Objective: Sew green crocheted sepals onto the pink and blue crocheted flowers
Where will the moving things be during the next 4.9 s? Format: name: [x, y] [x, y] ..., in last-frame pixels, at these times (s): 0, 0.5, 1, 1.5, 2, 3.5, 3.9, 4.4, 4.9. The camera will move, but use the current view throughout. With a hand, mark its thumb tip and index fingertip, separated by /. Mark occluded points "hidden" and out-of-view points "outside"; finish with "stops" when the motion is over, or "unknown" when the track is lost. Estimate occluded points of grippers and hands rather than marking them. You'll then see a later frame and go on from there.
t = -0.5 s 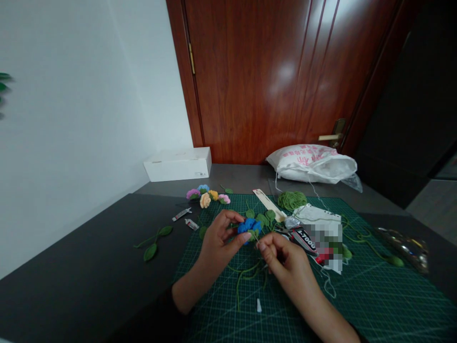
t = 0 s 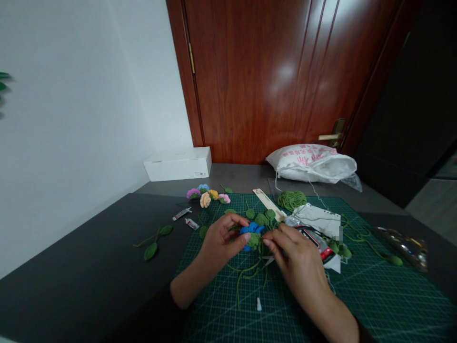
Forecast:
blue crocheted flower with green sepal and wire stem: [252, 236] [252, 237] [254, 240] [254, 235] [255, 239] [256, 246] [254, 239] [252, 236] [249, 232]
left hand: [251, 237]/[248, 229] [249, 235]/[246, 230] [249, 237]/[247, 234] [247, 241]/[250, 237] [249, 242]/[246, 237] [250, 236]/[249, 239] [251, 237]/[250, 233] [249, 230]/[245, 232] [245, 225]/[241, 226]
right hand: [268, 240]/[265, 244] [268, 238]/[266, 245] [267, 237]/[267, 246] [265, 239]/[265, 248] [267, 237]/[268, 247] [268, 236]/[270, 248] [267, 238]/[267, 247] [267, 238]/[269, 235] [265, 235]/[270, 242]

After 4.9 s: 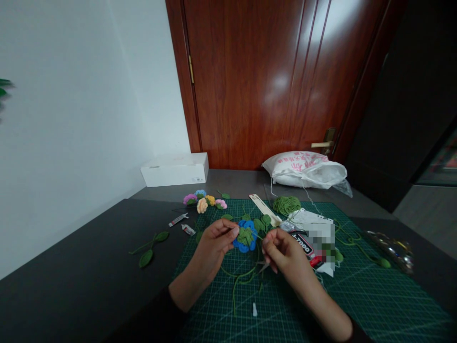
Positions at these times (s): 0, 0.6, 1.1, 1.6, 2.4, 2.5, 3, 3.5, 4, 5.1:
blue crocheted flower with green sepal and wire stem: [246, 236] [243, 236] [233, 229] stops
left hand: [241, 230]/[238, 231] [239, 230]/[235, 230] [227, 224]/[226, 225] stops
right hand: [261, 239]/[266, 246] [263, 223]/[265, 233] [246, 217]/[248, 212] [246, 217]/[248, 213] [240, 222]/[244, 224] [240, 222]/[243, 224] [240, 223]/[243, 224] [239, 223]/[243, 224] [239, 223]/[243, 224] [238, 225]/[245, 228]

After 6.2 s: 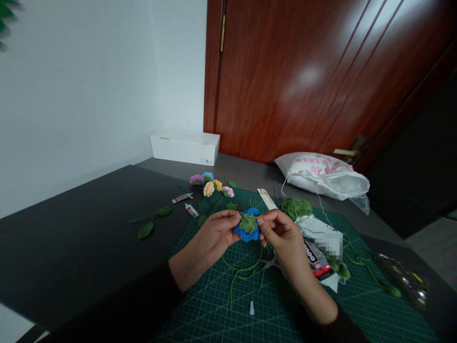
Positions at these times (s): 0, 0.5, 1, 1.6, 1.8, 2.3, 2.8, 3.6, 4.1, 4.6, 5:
right hand: [257, 220]/[260, 224] [258, 220]/[260, 225] [257, 221]/[260, 227] [258, 220]/[259, 223] [258, 220]/[259, 224] [259, 219]/[259, 222] [260, 221]/[260, 222] [262, 223]/[261, 223] [262, 223]/[262, 227] [257, 224]/[261, 209] [261, 223]/[261, 217]

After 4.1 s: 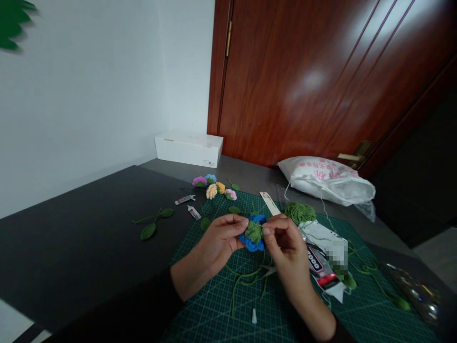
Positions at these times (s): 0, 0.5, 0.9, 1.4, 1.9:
blue crocheted flower with green sepal and wire stem: [253, 233] [253, 230] [253, 230] [251, 223] [252, 220]
right hand: [266, 229]/[266, 233] [261, 230]/[265, 214] [265, 229]/[265, 223] [273, 228]/[271, 228] [268, 224]/[266, 233]

